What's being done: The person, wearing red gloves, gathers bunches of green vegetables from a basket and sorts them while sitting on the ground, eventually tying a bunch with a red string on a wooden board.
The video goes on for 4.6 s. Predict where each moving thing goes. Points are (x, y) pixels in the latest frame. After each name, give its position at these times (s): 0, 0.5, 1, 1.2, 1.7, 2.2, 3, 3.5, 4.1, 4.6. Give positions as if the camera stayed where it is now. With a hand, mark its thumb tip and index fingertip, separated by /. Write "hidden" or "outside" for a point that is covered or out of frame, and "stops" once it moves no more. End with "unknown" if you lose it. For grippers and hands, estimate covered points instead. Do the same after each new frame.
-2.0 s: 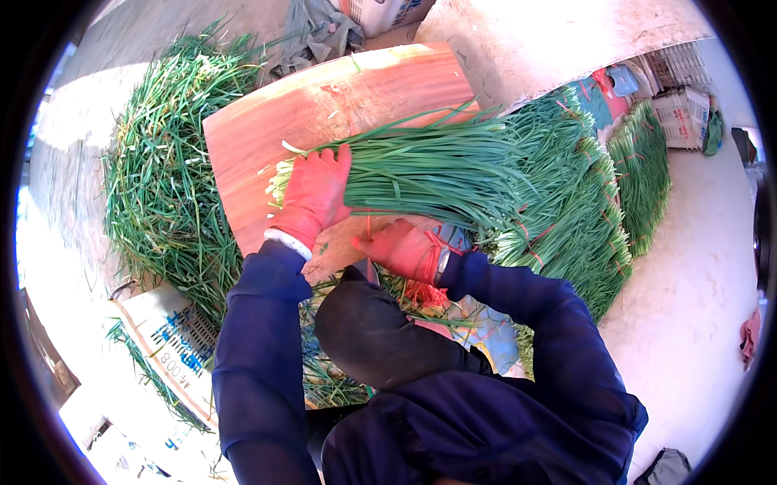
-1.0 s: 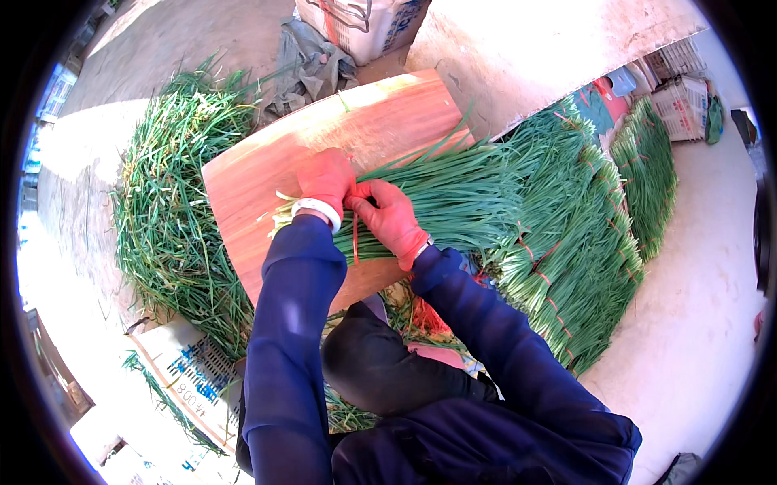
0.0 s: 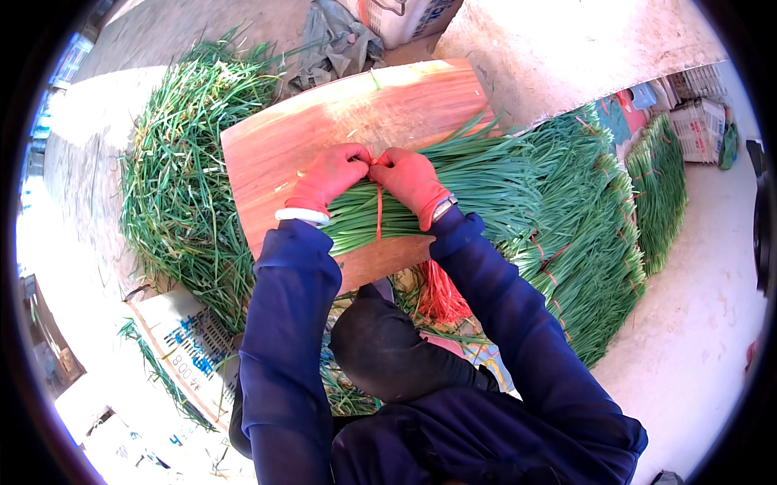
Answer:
large bundle of green chives: (427, 188) (425, 189) (422, 186) (420, 188) (424, 196) (373, 102) (386, 148) (392, 150) (398, 206) (385, 188)
red tying string: (379, 204) (375, 203) (371, 182) (383, 208) (380, 206) (374, 198) (364, 188) (375, 197) (367, 211) (346, 199)
left hand: (371, 162)/(370, 165) (373, 152)/(358, 149) (376, 222)/(355, 164) (377, 224)/(357, 166) (400, 220)/(376, 181) (375, 209)/(337, 139) (358, 215)/(337, 173) (380, 163)/(334, 126) (356, 242)/(358, 182) (355, 222)/(338, 162)
right hand: (371, 170)/(381, 171) (362, 166)/(370, 160) (366, 235)/(363, 229) (412, 276)/(411, 268) (382, 238)/(377, 214) (373, 198)/(375, 165) (381, 217)/(379, 224) (406, 220)/(399, 221) (393, 158)/(380, 179) (369, 155)/(371, 154)

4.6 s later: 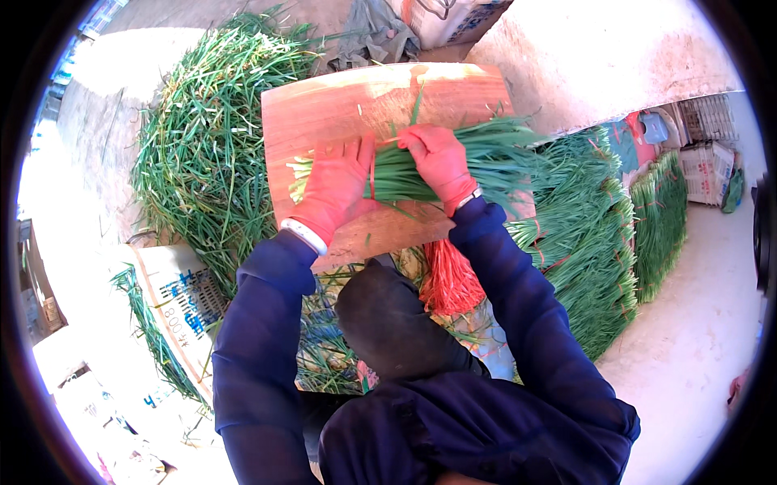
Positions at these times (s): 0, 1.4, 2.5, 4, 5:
large bundle of green chives: (410, 170) (420, 172) (540, 221) (518, 259) (379, 317)
red tying string: (373, 173) (357, 203) hidden (473, 315) (338, 385)
left hand: (376, 199)/(371, 138) (352, 199)/(348, 160) (509, 285)/(505, 248) (503, 207)/(537, 262) (329, 299)/(395, 340)
right hand: (402, 136)/(403, 136) (352, 234)/(352, 235) (535, 257)/(523, 230) (586, 249)/(610, 232) (476, 325)/(481, 289)

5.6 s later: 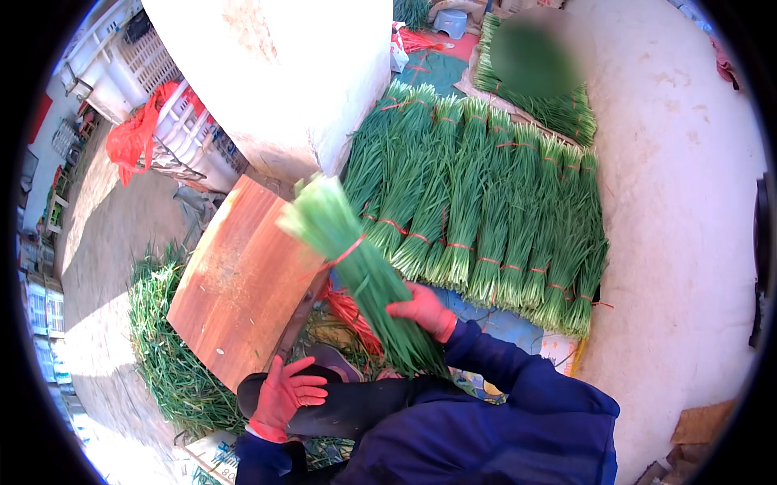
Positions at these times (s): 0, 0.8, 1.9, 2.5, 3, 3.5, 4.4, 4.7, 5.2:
red tying string: hidden hidden hidden (300, 334) (279, 297) (261, 283) hidden hidden hidden
left hand: (268, 357)/(311, 362) (261, 413)/(287, 397) (275, 457)/(291, 441) (302, 461)/(313, 442) (341, 484)/(339, 465) (322, 461)/(318, 441) outside outside outside
right hand: (388, 309)/(380, 292) (359, 320)/(359, 319) (395, 315)/(398, 316) (292, 287)/(278, 283) (252, 271)/(236, 264) (220, 271)/(219, 257) outside outside outside

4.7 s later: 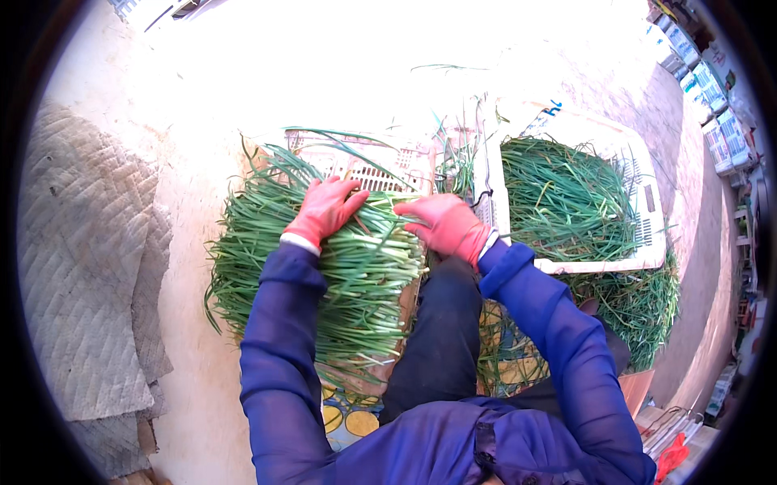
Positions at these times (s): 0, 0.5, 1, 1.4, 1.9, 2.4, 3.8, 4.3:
handful of green chives: hidden hidden hidden (596, 217) (579, 216) (588, 212) (577, 208) (571, 213)
left hand: (365, 197)/(356, 186) (357, 219)/(343, 220) (330, 206)/(335, 204) (443, 178)/(447, 155) (571, 232)/(564, 221) (581, 219)/(578, 215) (568, 221)/(578, 201) (594, 243)/(585, 219)
right hand: (409, 227)/(399, 210) (357, 171)/(367, 159) (345, 233)/(343, 221) (543, 289)/(540, 277) (514, 336)/(517, 328) (520, 347)/(519, 336) (515, 348)/(516, 327) (509, 343)/(512, 328)

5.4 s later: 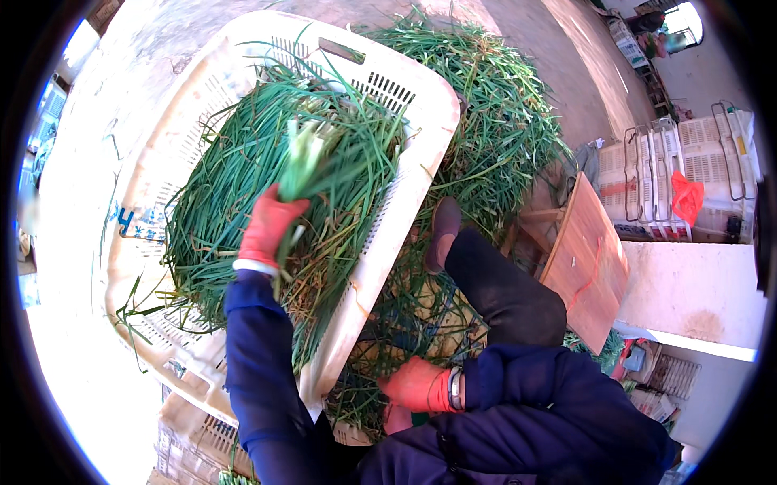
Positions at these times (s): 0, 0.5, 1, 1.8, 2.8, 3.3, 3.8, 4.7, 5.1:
handful of green chives: (297, 179) (285, 187) (290, 177) (274, 178) (221, 231) (271, 270) (279, 314) (371, 382) (373, 382)
left hand: (306, 199)/(299, 186) (297, 209)/(291, 193) (304, 189)/(281, 179) (293, 193)/(281, 175) (251, 231)/(242, 209) (312, 284)/(299, 243) (274, 451)/(237, 419) (396, 417)/(416, 393) (420, 430)/(417, 401)
right hand: (396, 396)/(390, 384) (396, 401)/(390, 383) (397, 402)/(390, 383) (382, 371)/(365, 348) (231, 205)/(219, 149) (240, 280)/(217, 238) (398, 215)/(353, 33) (437, 308)/(437, 263) (360, 247)/(358, 237)

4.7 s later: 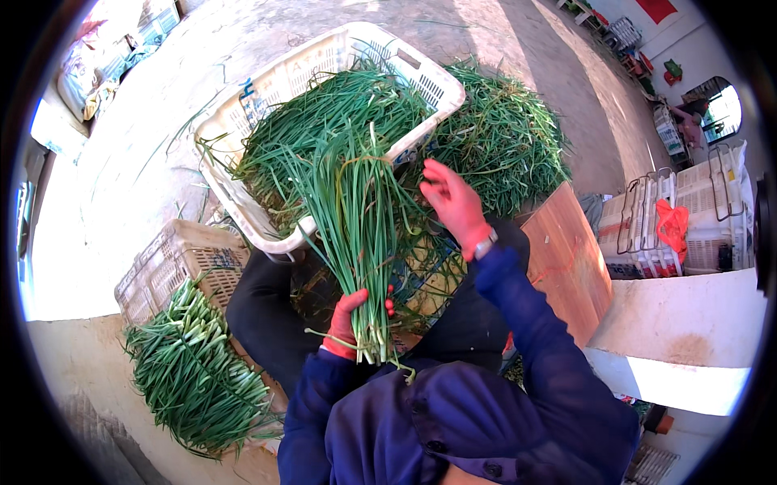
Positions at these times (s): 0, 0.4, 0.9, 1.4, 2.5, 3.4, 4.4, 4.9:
handful of green chives: (358, 242) (360, 246) (369, 247) (371, 257) (337, 241) (343, 244) (377, 186) (386, 231)
left hand: (362, 291)/(387, 287) (377, 313)/(385, 297) (388, 308)/(390, 292) (398, 310)/(397, 293) (351, 279)/(376, 274) (350, 273)/(380, 262) (382, 262)/(373, 234) (383, 271)/(379, 258)
right hand: (423, 187)/(430, 163) (387, 160)/(388, 159) (432, 89)/(429, 91) (317, 204)/(323, 196) (304, 175)/(292, 155) (400, 247)/(396, 230) (376, 239)/(371, 213) (389, 287)/(384, 276)

